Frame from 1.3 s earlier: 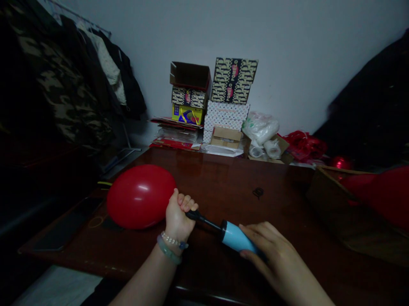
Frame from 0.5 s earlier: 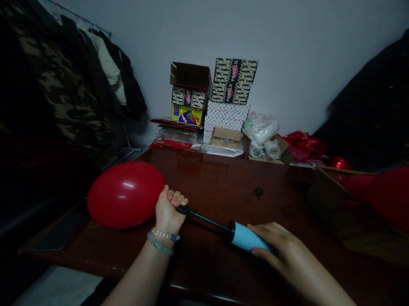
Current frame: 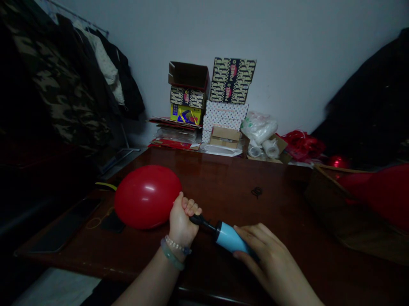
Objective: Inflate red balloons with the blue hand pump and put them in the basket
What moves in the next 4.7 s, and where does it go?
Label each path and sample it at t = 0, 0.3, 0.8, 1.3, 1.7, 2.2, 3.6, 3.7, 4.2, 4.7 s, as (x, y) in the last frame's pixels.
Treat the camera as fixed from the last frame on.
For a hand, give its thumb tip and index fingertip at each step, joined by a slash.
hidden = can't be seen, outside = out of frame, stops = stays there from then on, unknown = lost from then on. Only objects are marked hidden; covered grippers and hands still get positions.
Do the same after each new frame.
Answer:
red balloon: (148, 196) (140, 196) (126, 198) (142, 196) (122, 200) (132, 200) (145, 193) (144, 191) (122, 195) (142, 191)
blue hand pump: (226, 236) (225, 235) (240, 233) (223, 235) (235, 232) (232, 233) (222, 235) (222, 234) (235, 236) (222, 234)
left hand: (185, 192)/(182, 208) (183, 190)/(180, 207) (171, 187)/(169, 201) (184, 193)/(182, 211) (171, 186)/(169, 201) (178, 189)/(176, 204) (186, 191)/(183, 209) (186, 190)/(183, 208) (170, 185)/(167, 201) (184, 189)/(181, 207)
right hand: (240, 250)/(232, 230) (238, 251)/(231, 230) (257, 246)/(249, 227) (236, 250)/(229, 230) (251, 247)/(242, 226) (247, 245)/(240, 227) (234, 249)/(228, 230) (233, 250)/(227, 230) (249, 251)/(242, 232) (233, 249)/(229, 231)

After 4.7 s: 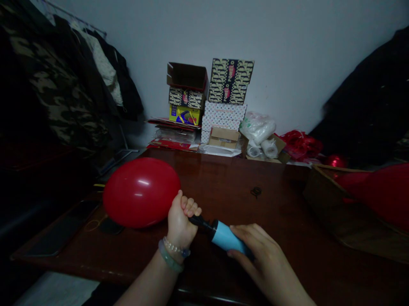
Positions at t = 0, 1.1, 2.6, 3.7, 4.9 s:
red balloon: (141, 192) (133, 196) (131, 191) (126, 194) (116, 194)
left hand: (183, 190)/(181, 208) (181, 191)/(178, 208) (179, 189)/(176, 205) (177, 189)/(174, 205) (173, 188)/(170, 203)

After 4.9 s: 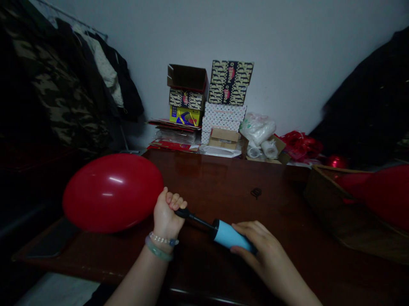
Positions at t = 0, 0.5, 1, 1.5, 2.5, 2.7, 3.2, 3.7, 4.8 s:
red balloon: (112, 193) (120, 196) (129, 194) (115, 194) (113, 197) (114, 198) (124, 193) (123, 193) (121, 194)

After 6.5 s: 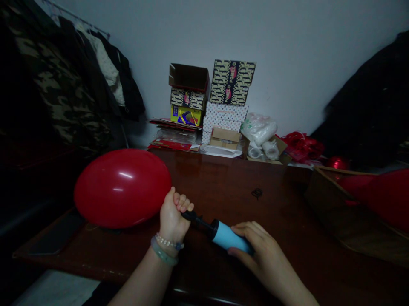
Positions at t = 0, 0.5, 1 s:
red balloon: (122, 188) (115, 194) (130, 191)
blue hand pump: (223, 235) (232, 230) (224, 237)
right hand: (234, 248)/(230, 234) (241, 242)/(238, 228) (233, 248)/(228, 230)

